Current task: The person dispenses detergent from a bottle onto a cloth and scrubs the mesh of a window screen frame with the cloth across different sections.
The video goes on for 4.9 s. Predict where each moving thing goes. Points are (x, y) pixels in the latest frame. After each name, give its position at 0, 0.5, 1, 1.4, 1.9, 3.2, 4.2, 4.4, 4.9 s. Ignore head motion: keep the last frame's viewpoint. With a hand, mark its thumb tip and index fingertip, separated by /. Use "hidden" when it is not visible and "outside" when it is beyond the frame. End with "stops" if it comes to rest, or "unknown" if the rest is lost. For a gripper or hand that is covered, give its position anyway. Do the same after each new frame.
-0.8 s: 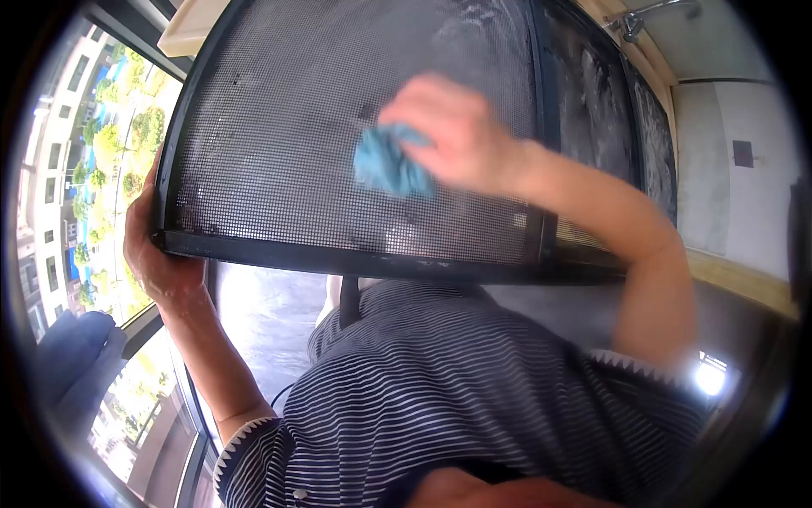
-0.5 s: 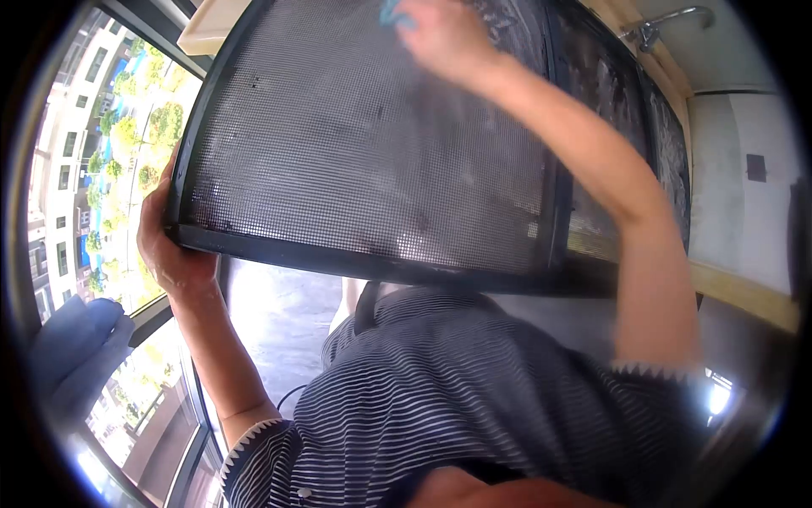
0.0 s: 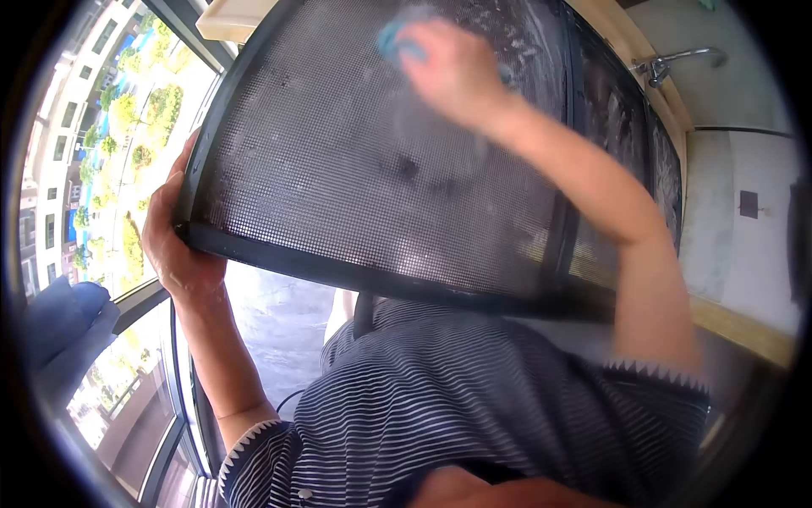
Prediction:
black-framed mesh window screen: (438, 165) (449, 136) (437, 122) (390, 115) (388, 131) (499, 114) (522, 178) (553, 186) (619, 250)
blue cleaning cloth: (398, 42) outside outside outside outside (470, 144) (644, 226) (654, 268) (660, 297)
left hand: (164, 180)/(197, 140) (162, 182)/(195, 137) (168, 181)/(204, 136) (164, 183)/(196, 138) (167, 187)/(201, 141) (164, 186)/(200, 138) (149, 182)/(180, 150) (171, 262)/(221, 196) (473, 305)/(475, 247)
right hand: (416, 54)/(412, 41) (459, 6)/(463, 1) outside outside outside (487, 144)/(492, 127) (652, 222)/(656, 215) (669, 262)/(671, 258) (674, 295)/(675, 295)

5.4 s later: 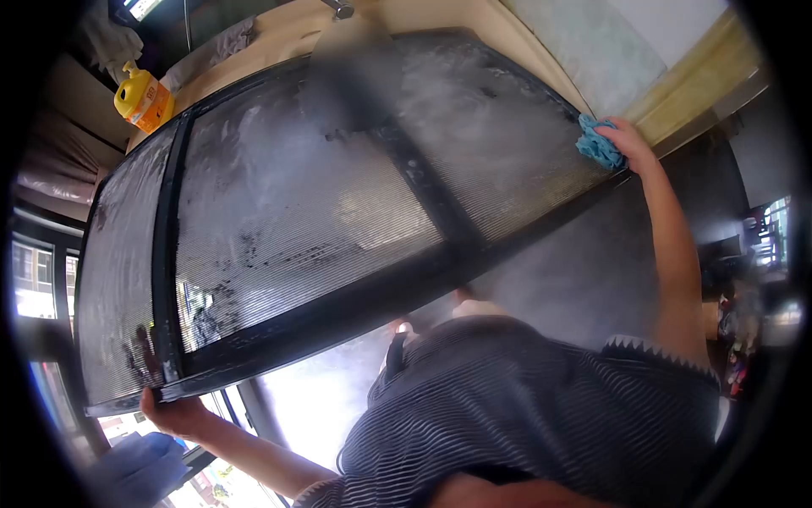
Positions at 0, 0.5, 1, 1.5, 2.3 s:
black-framed mesh window screen: (317, 210) (464, 156) (449, 51) (463, 46) (429, 21)
blue cleaning cloth: (598, 142) (585, 117) hidden hidden (643, 79)
right hand: (595, 127)/(592, 126) (587, 106)/(583, 111) (598, 73)/(582, 86) (585, 70)/(577, 93) (655, 73)/(658, 57)

